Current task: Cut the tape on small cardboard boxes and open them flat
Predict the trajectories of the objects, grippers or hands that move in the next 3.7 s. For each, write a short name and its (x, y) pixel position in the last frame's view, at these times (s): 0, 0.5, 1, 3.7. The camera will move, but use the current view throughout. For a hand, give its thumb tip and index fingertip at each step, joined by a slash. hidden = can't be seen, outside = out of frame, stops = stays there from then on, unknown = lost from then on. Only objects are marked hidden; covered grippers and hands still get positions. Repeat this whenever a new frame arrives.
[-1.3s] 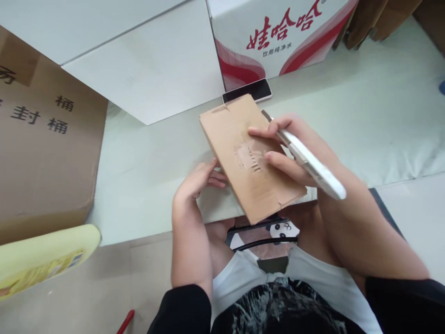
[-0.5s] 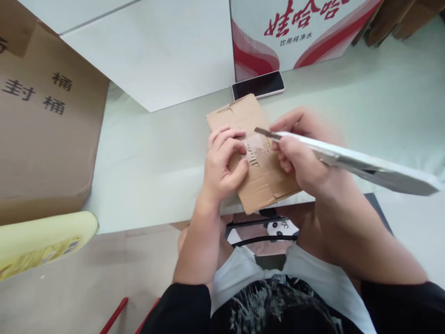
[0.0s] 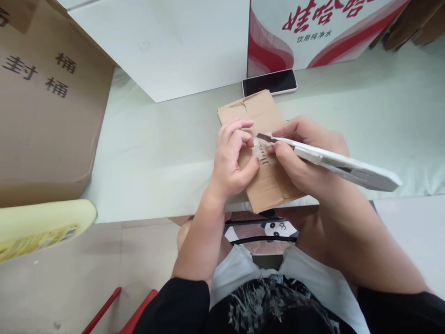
small cardboard box with torn tape patch: (260, 151) (261, 152) (259, 152) (240, 107)
left hand: (262, 153)/(250, 151) (258, 155)/(251, 151) (255, 156)/(250, 149) (202, 129)/(187, 136)
right hand: (275, 145)/(272, 142) (275, 146)/(274, 145) (273, 154)/(270, 155) (303, 110)/(287, 118)

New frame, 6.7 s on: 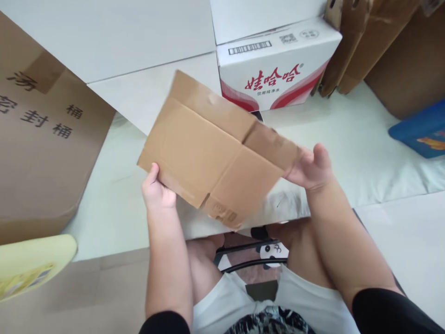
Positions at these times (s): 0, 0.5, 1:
small cardboard box with torn tape patch: (217, 150) (354, 28) outside
left hand: (157, 162)/(161, 156) (173, 159)/(177, 161) (184, 158)/(185, 161)
right hand: (306, 146)/(270, 148) (350, 120)/(366, 103) outside

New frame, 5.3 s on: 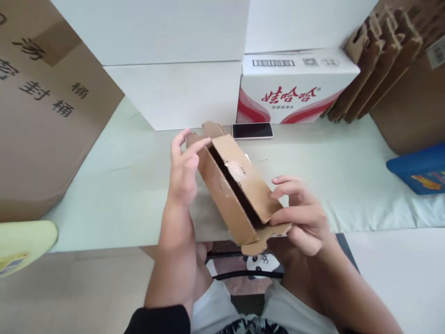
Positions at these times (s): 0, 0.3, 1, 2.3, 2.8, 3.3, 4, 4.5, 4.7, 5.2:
white utility knife: hidden (256, 173) (256, 173) (256, 173) (256, 173) (256, 173) (278, 160) (314, 158) (324, 181) (307, 195)
small cardboard box with clear tape: (235, 188) (234, 192) (236, 182) (230, 160) (235, 175) (229, 182) (231, 181) (241, 183) (254, 188) (253, 188)
right hand: (282, 224)/(270, 226) (284, 239)/(264, 241) (256, 195)/(259, 166) (275, 198)/(272, 157) (264, 201)/(253, 188) (262, 181)/(256, 172) (283, 173)/(283, 163) (326, 178)/(312, 154) (340, 193)/(332, 184) (285, 190)/(289, 185)

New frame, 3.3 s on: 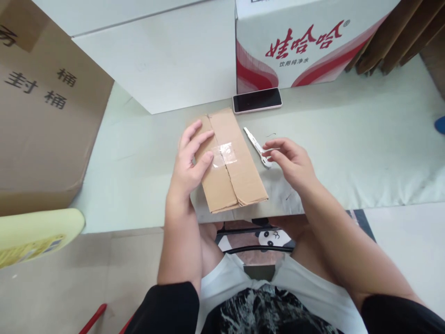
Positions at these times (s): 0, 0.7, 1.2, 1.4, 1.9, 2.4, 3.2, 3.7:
white utility knife: (257, 148) (283, 129) (331, 116) (344, 144) (319, 165) (323, 165) (307, 191) (300, 186)
small cardboard box with clear tape: (228, 161) (230, 160) (241, 161) (255, 165) (255, 165) (255, 164) (252, 165) (251, 166)
left hand: (213, 155)/(213, 134) (214, 155)/(214, 134) (224, 154)/(225, 134) (239, 157)/(241, 138) stops
right hand: (266, 156)/(260, 148) (290, 145)/(291, 132) (347, 142)/(329, 113) (368, 159)/(356, 149) (291, 163)/(296, 157) (298, 160)/(305, 163) (265, 167)/(258, 157) (261, 167)/(250, 159)

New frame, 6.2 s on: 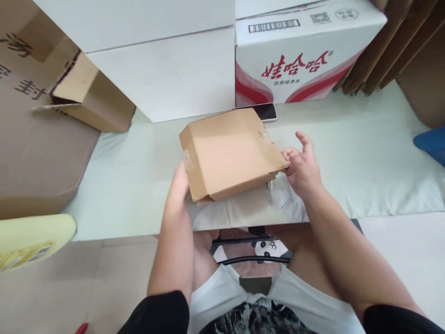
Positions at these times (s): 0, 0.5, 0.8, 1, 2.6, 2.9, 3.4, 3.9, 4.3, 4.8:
small cardboard box with clear tape: (231, 155) (228, 154) (249, 132) (270, 127) (236, 160) (236, 150) (257, 117) outside outside hidden
right hand: (285, 151)/(291, 135) (274, 161)/(266, 149) (290, 147)/(286, 141) (300, 142)/(301, 139) (312, 163)/(287, 151) (326, 156)/(292, 153) (311, 142)/(311, 130) outside outside (238, 83)/(236, 80)

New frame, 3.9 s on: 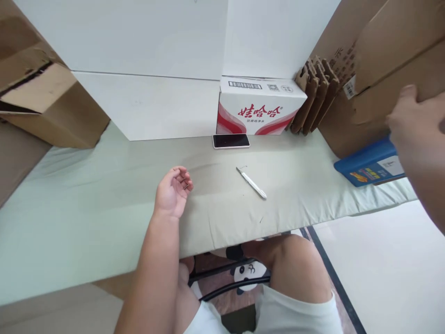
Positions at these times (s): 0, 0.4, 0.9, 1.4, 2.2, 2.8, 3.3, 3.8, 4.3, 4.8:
small cardboard box with clear tape: (400, 51) (335, 101) hidden hidden hidden hidden hidden hidden hidden hidden
small cardboard box with torn flap: (56, 107) (56, 107) (56, 107) (70, 115) (184, 200) (182, 185) (204, 182) (199, 191) (191, 178) (193, 156)
left hand: (181, 171)/(182, 172) (183, 170)/(184, 172) (123, 184)/(126, 187) (56, 199)/(69, 202) (142, 176)/(148, 169) (148, 179)/(116, 161) (179, 175)/(149, 155) (166, 173)/(176, 169) (163, 167)/(171, 163) (126, 165)/(159, 171)
right hand: (396, 94)/(409, 83) (360, 102)/(371, 90) (227, 121)/(226, 119) (38, 143)/(33, 144) (229, 238)/(217, 245) (240, 208)/(232, 206) (236, 199)/(245, 172) (244, 183)/(236, 183) (235, 188)/(231, 178) (245, 195)/(232, 173)

